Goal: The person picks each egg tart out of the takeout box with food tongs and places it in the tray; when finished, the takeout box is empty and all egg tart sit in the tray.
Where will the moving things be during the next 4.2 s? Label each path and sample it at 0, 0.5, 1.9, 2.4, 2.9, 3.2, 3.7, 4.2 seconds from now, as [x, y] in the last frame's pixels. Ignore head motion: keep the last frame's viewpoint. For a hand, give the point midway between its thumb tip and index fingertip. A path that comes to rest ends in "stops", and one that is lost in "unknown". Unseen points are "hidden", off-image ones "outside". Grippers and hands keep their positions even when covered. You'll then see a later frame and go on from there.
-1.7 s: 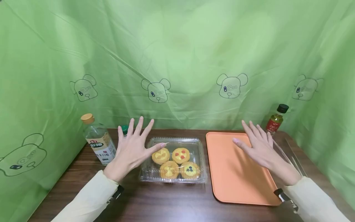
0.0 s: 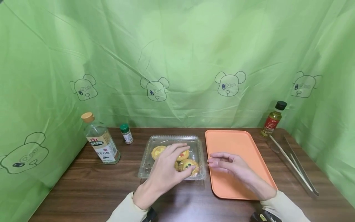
left hand: [192, 159] [196, 175] [197, 179] [195, 178] [194, 177] [195, 177] [195, 171] [196, 171]
right hand: [213, 160] [207, 170] [206, 179] [205, 182] [205, 180] [206, 181] [205, 181] [201, 169]

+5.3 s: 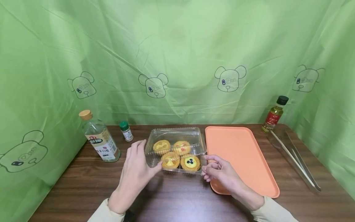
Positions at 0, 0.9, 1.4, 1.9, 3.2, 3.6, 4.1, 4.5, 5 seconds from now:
left hand: [152, 153] [144, 163] [143, 164] [141, 163] [141, 123] [142, 112] [147, 109] [150, 114] [150, 122]
right hand: [203, 165] [203, 166] [203, 165] [202, 164] [205, 171] [208, 172] [208, 177] [207, 173] [207, 171]

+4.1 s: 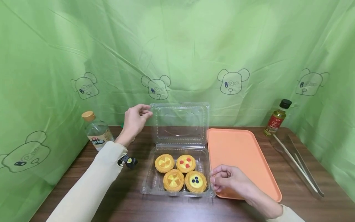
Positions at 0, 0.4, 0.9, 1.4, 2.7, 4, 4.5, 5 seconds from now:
clear plastic takeout box: [180, 155] [180, 156] [178, 158] [177, 160] stops
left hand: [150, 110] [152, 115] [152, 123] [152, 126] [152, 133] [150, 155] stops
right hand: [210, 180] [210, 176] [209, 174] [208, 172] [208, 174] [208, 175] [213, 173] [239, 152]

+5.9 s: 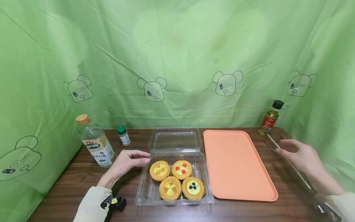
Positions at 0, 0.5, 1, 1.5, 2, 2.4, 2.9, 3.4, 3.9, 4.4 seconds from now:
metal food tongs: [290, 162] [290, 162] [290, 160] [289, 159] [288, 153] [270, 147] [246, 150] [223, 157] [205, 161] [194, 166]
right hand: [280, 145] [292, 151] [293, 156] [294, 158] [292, 152] [272, 148] [248, 151] [224, 157] [204, 163] [193, 167]

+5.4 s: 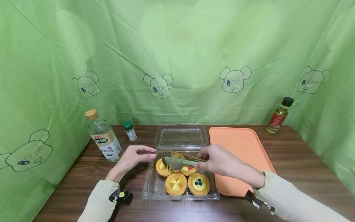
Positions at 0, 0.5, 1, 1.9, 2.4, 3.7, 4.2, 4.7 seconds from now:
metal food tongs: [197, 163] [196, 164] [192, 164] [193, 164] [201, 156] [243, 139] [246, 136] [246, 137]
egg tart with yellow fruit pieces: [165, 166] [165, 166] [164, 167] [165, 165] [169, 155] [211, 130] [217, 127] [220, 129]
right hand: [194, 166] [195, 168] [192, 168] [192, 166] [200, 157] [242, 139] [244, 135] [245, 137]

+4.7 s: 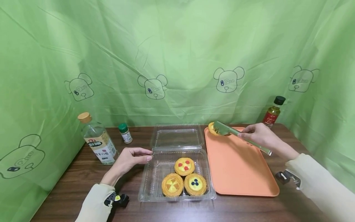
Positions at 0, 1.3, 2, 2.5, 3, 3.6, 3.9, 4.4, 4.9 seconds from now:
metal food tongs: [240, 136] [240, 137] [244, 135] [236, 142] [226, 151] [216, 159] [214, 160] [212, 162] [210, 161]
right hand: [240, 136] [239, 138] [244, 134] [235, 142] [226, 152] [218, 163] [217, 165] [215, 167] [212, 167]

